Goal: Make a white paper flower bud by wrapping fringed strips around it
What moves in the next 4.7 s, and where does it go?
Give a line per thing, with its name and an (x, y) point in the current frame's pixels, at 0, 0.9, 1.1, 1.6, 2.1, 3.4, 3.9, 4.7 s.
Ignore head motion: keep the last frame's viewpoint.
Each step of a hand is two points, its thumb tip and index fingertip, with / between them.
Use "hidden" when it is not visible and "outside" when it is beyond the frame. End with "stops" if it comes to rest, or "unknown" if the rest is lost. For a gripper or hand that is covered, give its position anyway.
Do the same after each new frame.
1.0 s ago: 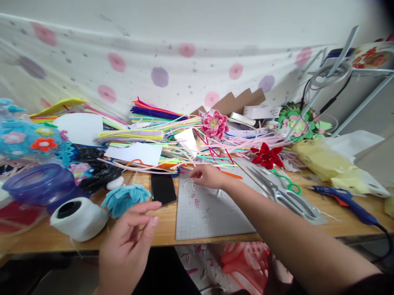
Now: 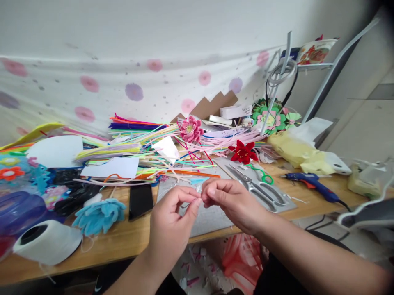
small white paper strip: (201, 197) (228, 197) (227, 200) (226, 205) (225, 205) (221, 209) (207, 208) (205, 206)
left hand: (196, 199)/(197, 205) (222, 201)/(229, 206) (222, 202)/(230, 210) (220, 203)/(222, 211) (220, 205)/(218, 210) (217, 211)/(217, 220) (209, 206)/(205, 215) (209, 206)/(203, 217)
right hand: (207, 190)/(207, 201) (237, 191)/(232, 201) (230, 194)/(232, 209) (229, 201)/(228, 211) (224, 209)/(230, 211) (229, 214)/(229, 210) (222, 211)/(212, 209) (218, 206)/(212, 205)

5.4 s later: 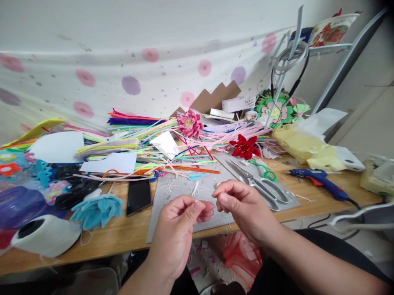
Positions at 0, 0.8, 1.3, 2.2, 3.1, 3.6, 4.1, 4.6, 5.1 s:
small white paper strip: (201, 204) (213, 200) (203, 203) (190, 188) (206, 190) (206, 186) (207, 182) (207, 178) (200, 177)
blue hot glue gun: (318, 178) (318, 178) (318, 178) (318, 178) (318, 178) (318, 178) (314, 171) (270, 164) (242, 183)
left hand: (203, 202)/(204, 210) (218, 203)/(215, 209) (203, 205)/(207, 211) (200, 187)/(204, 190) (206, 194)/(205, 196) (204, 193)/(204, 199) unknown
right hand: (217, 199)/(214, 198) (217, 198)/(208, 193) (203, 199)/(210, 205) (250, 241)/(246, 248) (209, 193)/(207, 191) (266, 159)/(263, 155) (326, 179)/(324, 182) (263, 176)/(264, 173) (232, 187)/(228, 182)

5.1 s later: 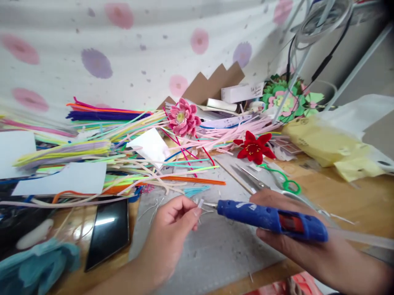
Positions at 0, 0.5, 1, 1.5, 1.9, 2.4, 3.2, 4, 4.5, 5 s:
small white paper strip: (201, 203) (202, 210) (204, 213) (205, 212) (206, 212) (205, 205) (201, 199) (196, 197) (194, 194) (194, 191)
blue hot glue gun: (274, 220) (277, 226) (282, 229) (282, 230) (288, 225) (373, 175) (354, 176) (358, 192) stops
left hand: (199, 207)/(196, 220) (201, 211)/(197, 225) (202, 216)/(201, 227) (202, 216)/(202, 226) (203, 215)/(199, 228) (205, 209)/(199, 219) (203, 203)/(197, 215) (198, 201)/(195, 210) (194, 197)/(193, 205) (192, 195)/(192, 206)
right hand: (260, 229)/(251, 218) (261, 231)/(252, 225) (265, 232)/(255, 228) (266, 234)/(259, 231) (274, 230)/(266, 223) (351, 179)/(356, 179) (342, 178)/(339, 177) unknown

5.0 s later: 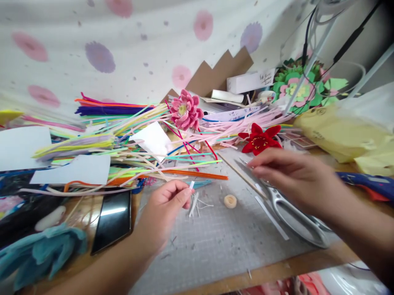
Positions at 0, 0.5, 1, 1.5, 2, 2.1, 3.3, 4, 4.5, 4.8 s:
small white paper strip: (191, 185) (197, 193) (192, 187) (197, 192) (194, 192) (195, 193) (194, 193) (202, 206) (204, 207) (205, 213)
short white string: (206, 206) (206, 206) (206, 206) (207, 205) (208, 204) (224, 209) (206, 204) hidden hidden hidden
left hand: (190, 189)/(190, 200) (195, 195)/(194, 208) (191, 190)/(190, 201) (198, 193)/(196, 201) (196, 194)/(193, 200) (198, 194)/(195, 202) (197, 198)/(194, 204) (202, 207)/(202, 216) (203, 210)/(203, 219) (205, 214)/(203, 223)
right hand: (247, 179)/(243, 181) (258, 189)/(252, 192) (261, 193)/(257, 197) (203, 210)/(203, 204) (219, 203)/(218, 209) (222, 200)/(224, 201) (206, 208)/(206, 202) (206, 213)/(208, 197) (205, 216)/(203, 206) (208, 215)/(204, 216)

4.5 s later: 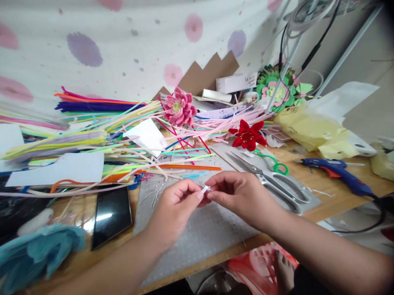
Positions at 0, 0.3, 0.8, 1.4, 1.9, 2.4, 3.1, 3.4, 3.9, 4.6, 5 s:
small white paper strip: (205, 189) (206, 193) (205, 193) (207, 193) (205, 195) (204, 197) (205, 200) (209, 200) (204, 196) stops
left hand: (204, 192)/(205, 199) (206, 195)/(205, 202) (205, 195)/(204, 202) (206, 195)/(205, 202) (207, 196)/(205, 204) (210, 200)/(207, 202) (208, 200)/(206, 207) (211, 201)/(210, 211) (208, 199)/(211, 205) (207, 198)/(210, 214) (207, 202)/(214, 214)
right hand: (206, 195)/(203, 189) (209, 194)/(205, 196) (209, 190)/(207, 199) (209, 190)/(206, 199) (207, 194)/(205, 200) (208, 193)/(207, 200) (208, 189)/(208, 193) (208, 194)/(210, 193) (203, 197)/(207, 197) (211, 197)/(209, 206) (210, 198)/(209, 207)

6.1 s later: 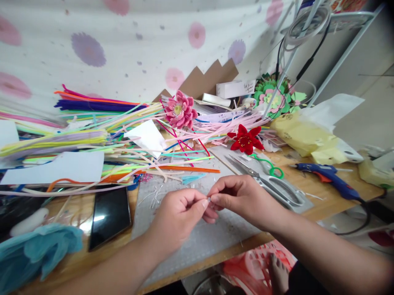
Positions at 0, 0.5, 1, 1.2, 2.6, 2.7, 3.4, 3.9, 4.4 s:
small white paper strip: (209, 199) (209, 199) (210, 199) (210, 199) (201, 183) (200, 186) (199, 189) (201, 189) (203, 189)
blue hot glue gun: (325, 173) (325, 173) (325, 173) (325, 173) (334, 174) (307, 203) (253, 223) (260, 223) (259, 224)
short white string: hidden hidden hidden (215, 212) (207, 194) (205, 197) hidden hidden hidden
left hand: (210, 201)/(215, 213) (209, 203)/(216, 215) (209, 202)/(212, 210) (211, 202)/(212, 209) (200, 186)/(200, 195) (200, 187)/(201, 192) (198, 189)/(201, 190) (198, 190)/(204, 192) (198, 190)/(205, 192)
right hand: (209, 198)/(211, 204) (214, 199)/(212, 206) (215, 197)/(212, 202) (214, 196)/(213, 201) (302, 182)/(296, 179) (271, 205)/(270, 198) (241, 218)/(246, 229) (247, 227)/(251, 233) (249, 229)/(254, 234)

